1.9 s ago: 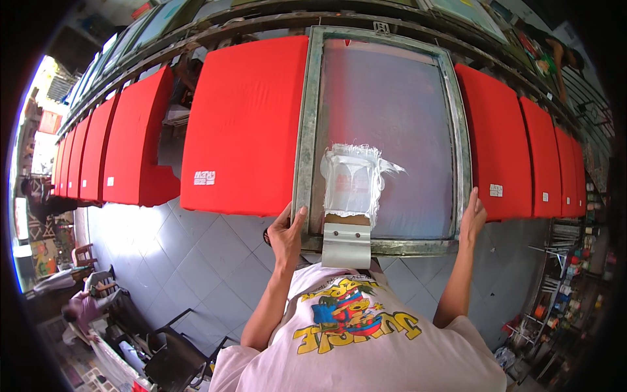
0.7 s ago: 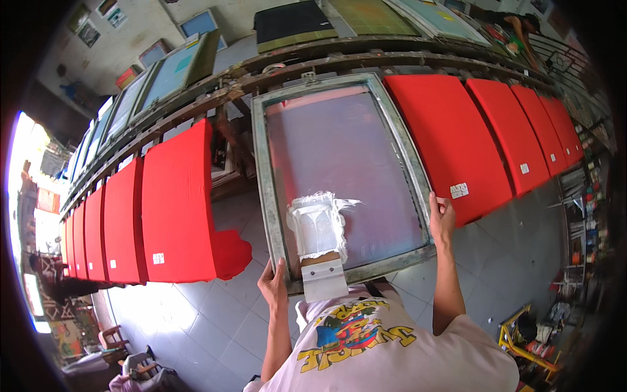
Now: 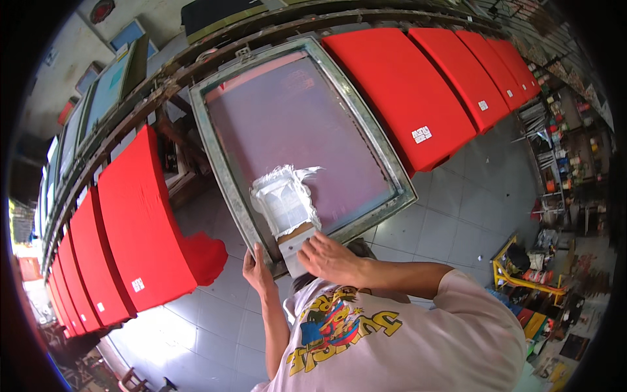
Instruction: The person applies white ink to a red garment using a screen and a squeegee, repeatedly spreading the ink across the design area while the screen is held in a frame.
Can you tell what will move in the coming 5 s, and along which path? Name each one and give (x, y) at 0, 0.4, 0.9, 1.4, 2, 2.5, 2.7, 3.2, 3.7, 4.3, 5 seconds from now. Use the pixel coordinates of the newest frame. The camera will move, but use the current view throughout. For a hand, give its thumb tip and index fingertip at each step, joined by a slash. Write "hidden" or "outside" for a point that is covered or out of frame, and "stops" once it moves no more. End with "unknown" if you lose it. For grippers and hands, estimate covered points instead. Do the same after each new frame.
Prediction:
metal-framed printing screen: (296, 149) (292, 153) (289, 153) (286, 152) (288, 152) (285, 153) (286, 153) (287, 150) (294, 149) (232, 204) (164, 258)
metal-handled squeegee: (300, 249) (296, 232) (282, 183) (307, 242) (288, 197) (312, 251) (294, 216) (310, 247) (314, 251) (259, 312) (185, 338)
left hand: (256, 245)/(258, 243) (261, 241)/(261, 239) (264, 239)/(262, 238) (264, 241)/(263, 239) (264, 240)/(263, 238) (264, 242)/(263, 240) (264, 241)/(262, 239) (264, 240)/(263, 237) (256, 244)/(256, 242) (209, 311)/(213, 305) (156, 332)/(159, 326)
right hand: (311, 261)/(302, 250) (306, 231)/(296, 227) (287, 185)/(279, 180) (315, 244)/(305, 239) (297, 202)/(285, 197) (321, 252)/(308, 245) (303, 216)/(293, 211) (322, 256)/(304, 241) (402, 154)/(411, 150) (342, 195)/(350, 195) (231, 257)/(250, 255)

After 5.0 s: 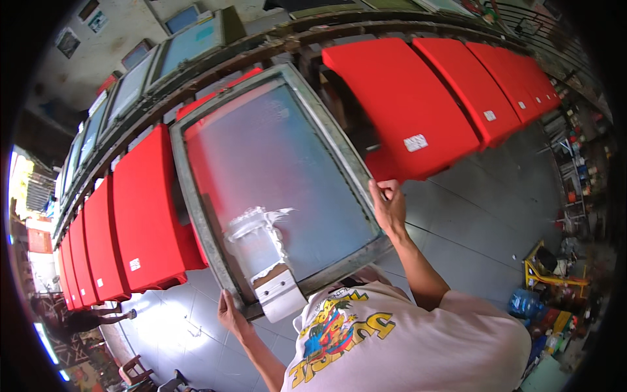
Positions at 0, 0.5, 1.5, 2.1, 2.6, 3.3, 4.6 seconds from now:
metal-framed printing screen: (276, 188) (241, 172) (243, 175) (229, 179) (230, 179) (233, 176) (236, 178)
metal-handled squeegee: (278, 293) (240, 272) (234, 267) (226, 235) (221, 226) (235, 269) (229, 264)
left hand: (224, 292)/(227, 286) (196, 265)/(197, 263) (202, 258)/(205, 256) (205, 254)/(210, 253) (206, 255)/(211, 254) (206, 256)/(212, 255) (203, 260)/(211, 263)
right hand: (369, 185)/(380, 190) (340, 170)/(347, 181) (246, 286)/(232, 266) (231, 237)/(223, 230) (229, 225)/(222, 222) (243, 274)/(231, 263) (235, 269)/(226, 260)

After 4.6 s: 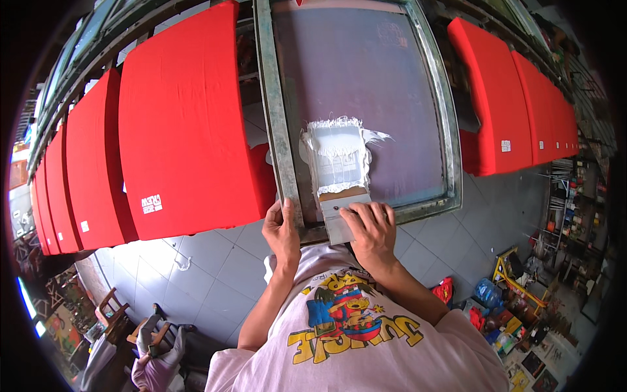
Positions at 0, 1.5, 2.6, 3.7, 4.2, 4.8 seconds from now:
metal-framed printing screen: (358, 103) (357, 98) (361, 100) (191, 146) (193, 139) (209, 132)
metal-handled squeegee: (347, 216) (348, 224) (345, 221) (192, 260) (192, 245) (176, 253)
left hand: (286, 201)/(289, 202) (290, 198)/(291, 197) (283, 197)/(280, 197) (148, 235)/(156, 241) (148, 224)/(154, 223) (152, 224)/(158, 223)
right hand: (353, 223)/(346, 210) (354, 228)/(346, 216) (455, 167)/(467, 169) (319, 171)/(326, 178) (313, 161)/(326, 167) (193, 258)/(188, 231)

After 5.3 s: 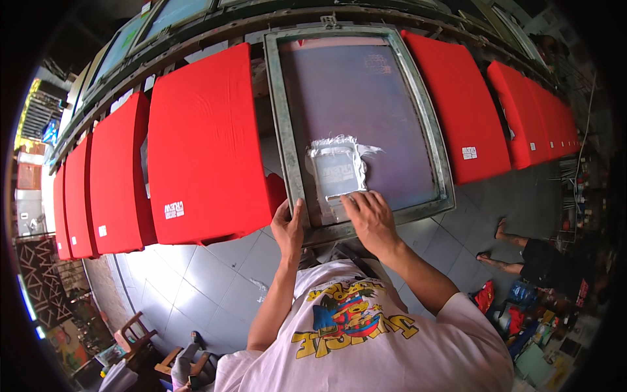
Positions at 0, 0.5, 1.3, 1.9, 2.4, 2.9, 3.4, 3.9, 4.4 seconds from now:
metal-handled squeegee: (349, 199) (344, 151) (336, 148) (343, 151) (339, 151) (335, 152) (348, 202) (348, 223) (349, 215)
right hand: (353, 210)/(348, 198) (355, 156)/(349, 143) (347, 150)/(339, 140) (353, 152)/(344, 140) (347, 152)/(338, 141) (344, 152)/(334, 148) (358, 207)/(346, 194) (358, 226)/(346, 215) (360, 219)/(347, 207)

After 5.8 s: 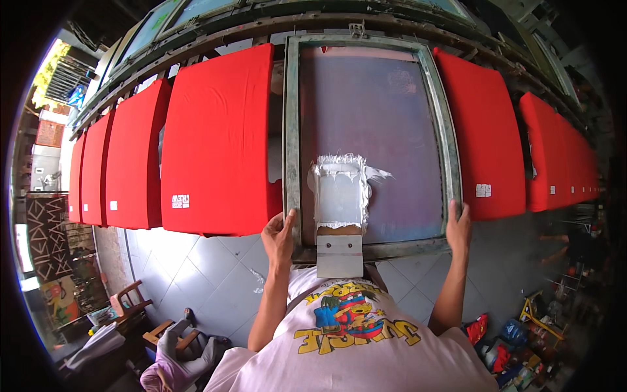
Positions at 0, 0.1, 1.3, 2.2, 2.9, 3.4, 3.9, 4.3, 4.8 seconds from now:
metal-handled squeegee: (340, 253) (339, 251) (334, 246) (328, 247) (338, 228) (344, 163) (344, 167) (343, 161) (346, 176)
left hand: (292, 208)/(294, 214) (292, 208)/(293, 216) (288, 207)/(288, 212) (277, 201)/(285, 212) (297, 212)/(298, 210) (299, 209)/(298, 208) stops
right hand: (457, 193)/(462, 196) (466, 185)/(461, 190) (466, 180)/(459, 196) (337, 266)/(338, 240) (351, 236)/(344, 226) (352, 166)/(344, 159) (351, 168)/(343, 164) (348, 166)/(343, 159) (352, 187)/(346, 177)

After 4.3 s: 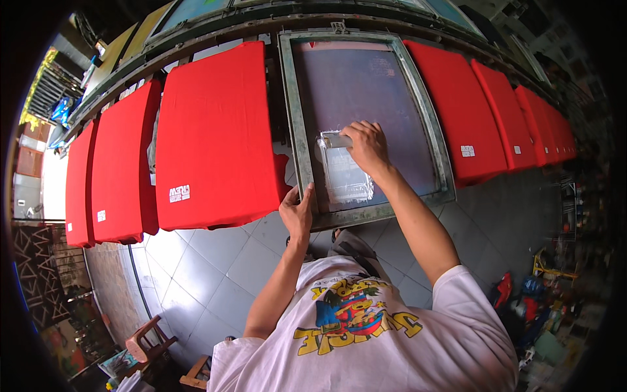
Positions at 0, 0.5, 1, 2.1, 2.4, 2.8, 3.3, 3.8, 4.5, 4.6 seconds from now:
metal-framed printing screen: (364, 122) (363, 123) (362, 122) (362, 118) (364, 123) (351, 124) (211, 153) (203, 156) (198, 153) (211, 154)
metal-handled squeegee: (343, 140) (349, 151) (356, 211) (357, 215) (354, 224) (337, 232) (182, 256) (187, 255) stops
left hand: (311, 186)/(307, 189) (308, 184)/(307, 189) (309, 187)/(308, 189) (309, 189)/(307, 192) (305, 187)/(304, 196) (278, 200)/(276, 204) (147, 230)/(154, 233) (151, 227)/(156, 229) stops
right hand: (350, 142)/(344, 136) (356, 158)/(351, 148) (370, 216)/(359, 205) (404, 195)/(421, 168) (453, 154)/(449, 163) (440, 159)/(440, 172) (289, 183)/(308, 188) (288, 184)/(308, 194) (260, 200)/(285, 186) (228, 214)/(245, 190)

